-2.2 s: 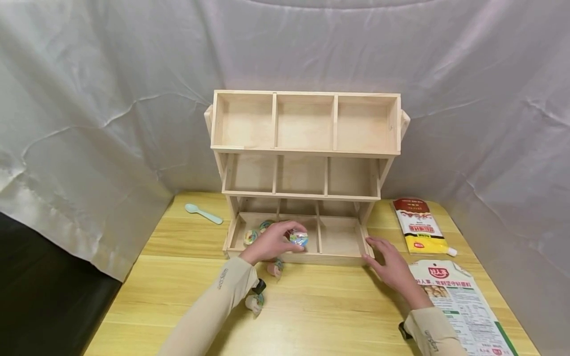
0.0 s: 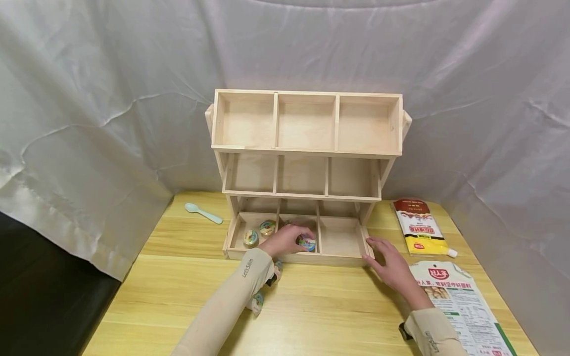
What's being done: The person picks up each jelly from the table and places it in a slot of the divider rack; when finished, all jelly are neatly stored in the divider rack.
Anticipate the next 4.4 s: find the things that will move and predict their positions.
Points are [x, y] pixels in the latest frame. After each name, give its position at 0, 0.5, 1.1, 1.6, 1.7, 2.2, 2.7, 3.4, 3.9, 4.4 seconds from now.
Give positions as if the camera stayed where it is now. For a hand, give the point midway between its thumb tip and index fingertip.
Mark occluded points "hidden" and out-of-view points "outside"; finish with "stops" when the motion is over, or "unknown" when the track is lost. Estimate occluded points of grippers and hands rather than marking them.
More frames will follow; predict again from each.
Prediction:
left hand: [313, 245] [314, 244] [310, 238] [291, 241] [284, 242] [255, 237] [249, 237] [275, 265] [284, 269] [283, 271]

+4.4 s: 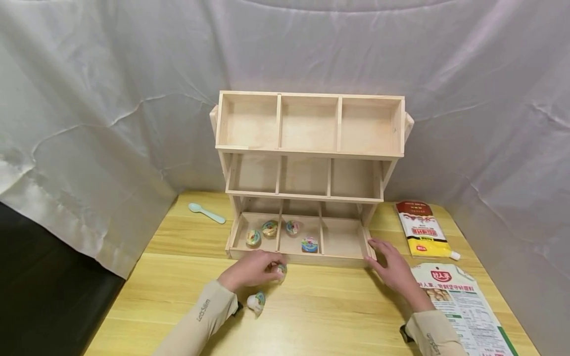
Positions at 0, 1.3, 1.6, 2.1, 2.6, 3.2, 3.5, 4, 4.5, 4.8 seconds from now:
pink jelly cup: [280, 270] [328, 235] [337, 227] [345, 227] [350, 228] [353, 234] stops
left hand: [285, 271] [329, 237] [339, 228] [350, 226] [357, 228] stops

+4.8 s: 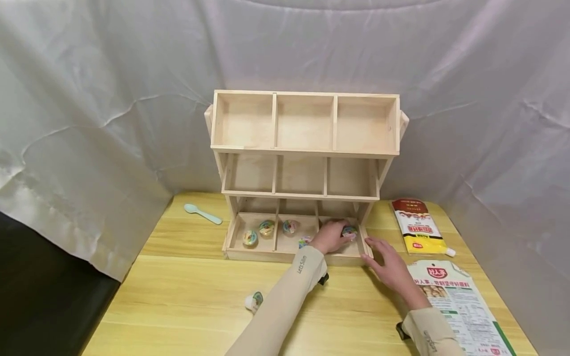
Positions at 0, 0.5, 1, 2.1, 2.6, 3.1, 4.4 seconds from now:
white jelly cup: [255, 302] [255, 302] [255, 302] [255, 302] [254, 302] [256, 299] [302, 272]
left hand: [354, 230] [346, 226] [334, 228] [267, 263] [262, 296] [263, 302] [310, 273]

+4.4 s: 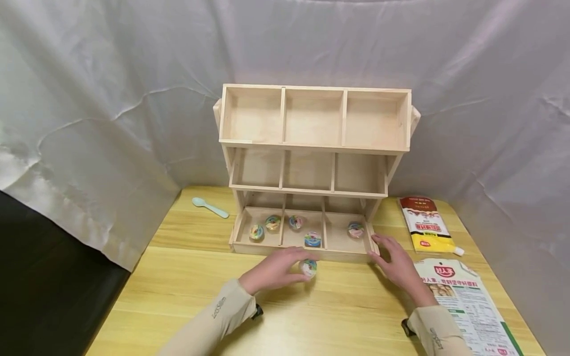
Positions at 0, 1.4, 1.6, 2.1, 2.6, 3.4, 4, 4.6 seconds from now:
white jelly cup: [308, 268] [348, 238] [348, 237] [344, 235] [341, 236] stops
left hand: [316, 269] [355, 241] [355, 239] [354, 238] [348, 238] stops

